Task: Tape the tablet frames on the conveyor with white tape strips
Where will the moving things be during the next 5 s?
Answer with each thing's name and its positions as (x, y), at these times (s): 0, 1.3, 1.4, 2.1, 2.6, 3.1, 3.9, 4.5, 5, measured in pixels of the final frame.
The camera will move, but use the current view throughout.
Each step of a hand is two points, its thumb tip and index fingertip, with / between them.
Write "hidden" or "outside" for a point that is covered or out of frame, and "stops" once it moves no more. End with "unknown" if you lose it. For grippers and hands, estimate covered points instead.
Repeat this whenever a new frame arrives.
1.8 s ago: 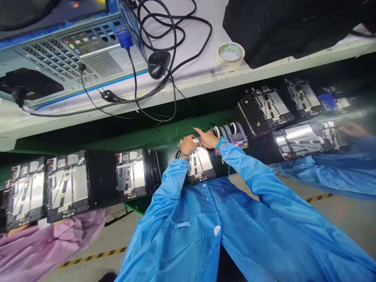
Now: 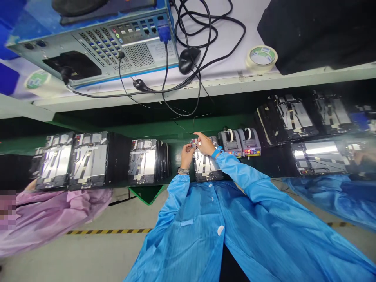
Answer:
white tape strip: (193, 133) (172, 161) (188, 145) (194, 145) stops
right hand: (199, 145)/(194, 134) (177, 168)/(174, 168) (190, 151)/(185, 151) (201, 151)/(196, 147) (197, 151)/(195, 146) (198, 148)/(196, 146) stops

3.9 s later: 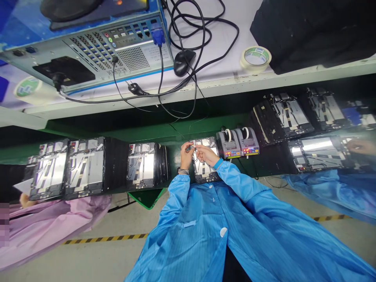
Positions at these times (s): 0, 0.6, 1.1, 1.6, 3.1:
right hand: (197, 149)/(195, 147) (197, 149)/(195, 147) (197, 148)/(195, 148) (201, 144)/(200, 143) (206, 150)/(200, 144)

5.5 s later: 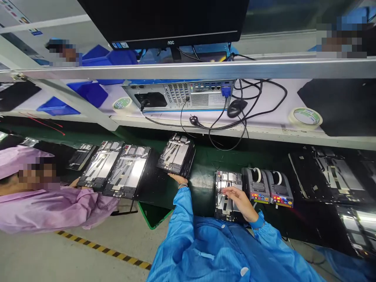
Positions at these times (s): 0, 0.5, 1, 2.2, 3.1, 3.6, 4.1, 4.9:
stack of tablet frames: (177, 155) (185, 138) (168, 149) stops
black computer mouse: (237, 107) (237, 107) (237, 107) (237, 107) hidden hidden (256, 101) (255, 92)
bunch of black cables: (238, 122) (238, 122) (236, 124) (243, 115) (234, 118) (229, 119) (230, 109) (221, 112)
left hand: (172, 167)/(183, 162) (180, 144)/(179, 149) (187, 147)/(187, 147) (265, 102)/(274, 106) unknown
right hand: (227, 191)/(223, 190) (244, 186)/(239, 186) (246, 149)/(247, 149) (282, 112)/(282, 116) unknown

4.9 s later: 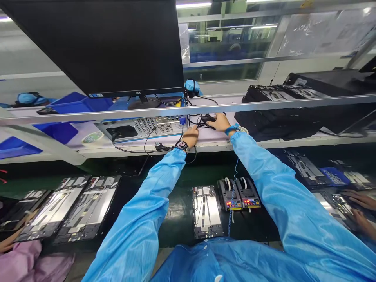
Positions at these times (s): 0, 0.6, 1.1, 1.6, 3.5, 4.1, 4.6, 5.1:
black computer mouse: (209, 119) (200, 123) (206, 126) (209, 133) stops
bunch of black cables: (187, 136) (184, 135) (185, 139) (178, 136) (184, 138) stops
white tape strip: hidden hidden hidden hidden (235, 214) (236, 216) (205, 201) (199, 198)
left hand: (193, 135)/(198, 133) (201, 138)/(200, 131) (186, 147)/(190, 142) (181, 137)/(182, 138) (192, 212)/(195, 216) (190, 214)/(192, 216) (191, 204)/(191, 204) (192, 202)/(193, 202)
right hand: (207, 123)/(212, 117) (200, 128)/(201, 120) (205, 131)/(204, 123) (200, 134)/(203, 127) (235, 213)/(236, 216) (237, 218)/(238, 219) (207, 204)/(208, 205) (200, 201)/(203, 201)

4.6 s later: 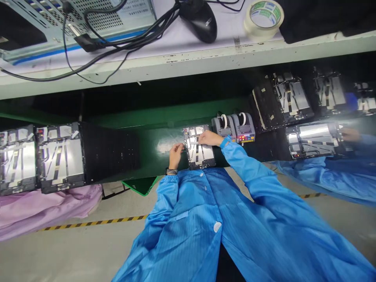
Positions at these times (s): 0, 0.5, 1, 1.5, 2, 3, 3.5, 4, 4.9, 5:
white tape strip: (197, 141) (190, 138) (190, 138) (189, 138) (192, 138) (193, 137) (193, 137) (193, 137) hidden hidden
left hand: (182, 145)/(183, 144) (183, 143)/(184, 143) (184, 141)/(184, 142) (187, 141)/(185, 141) (188, 142)/(187, 141) (204, 157)/(203, 147) (204, 157)/(203, 147) (204, 157)/(204, 146) (196, 152)/(193, 143) (196, 152)/(193, 143)
right hand: (199, 144)/(200, 145) (192, 142)/(195, 142) (190, 142)/(194, 141) (188, 142)/(194, 140) (192, 139)/(196, 138) (202, 140)/(202, 142) (201, 139)/(202, 142) (200, 138)/(206, 138) (245, 147)/(244, 150) (247, 145)/(246, 149)

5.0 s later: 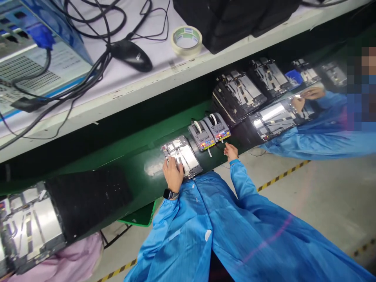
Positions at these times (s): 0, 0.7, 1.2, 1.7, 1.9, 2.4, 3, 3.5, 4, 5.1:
white tape strip: (223, 142) (228, 142) (227, 140) (230, 141) (217, 134) (174, 124) (172, 125) (171, 125) (175, 120) (177, 121)
white tape strip: hidden (223, 142) (222, 142) (221, 146) (205, 139) (182, 141) (182, 141) (179, 141) stops
left hand: (180, 164)/(175, 157) (179, 166)/(175, 158) (179, 166)/(175, 158) (179, 154)/(174, 147) (184, 144)/(177, 136) stops
right hand: (226, 141)/(226, 144) (226, 143)/(228, 144) (222, 141)/(227, 142) (223, 146)/(229, 144) (204, 143)/(211, 134) (185, 140)/(176, 126) (185, 140)/(175, 126) (184, 140)/(173, 127) (185, 135)/(177, 123) (183, 140)/(180, 122)

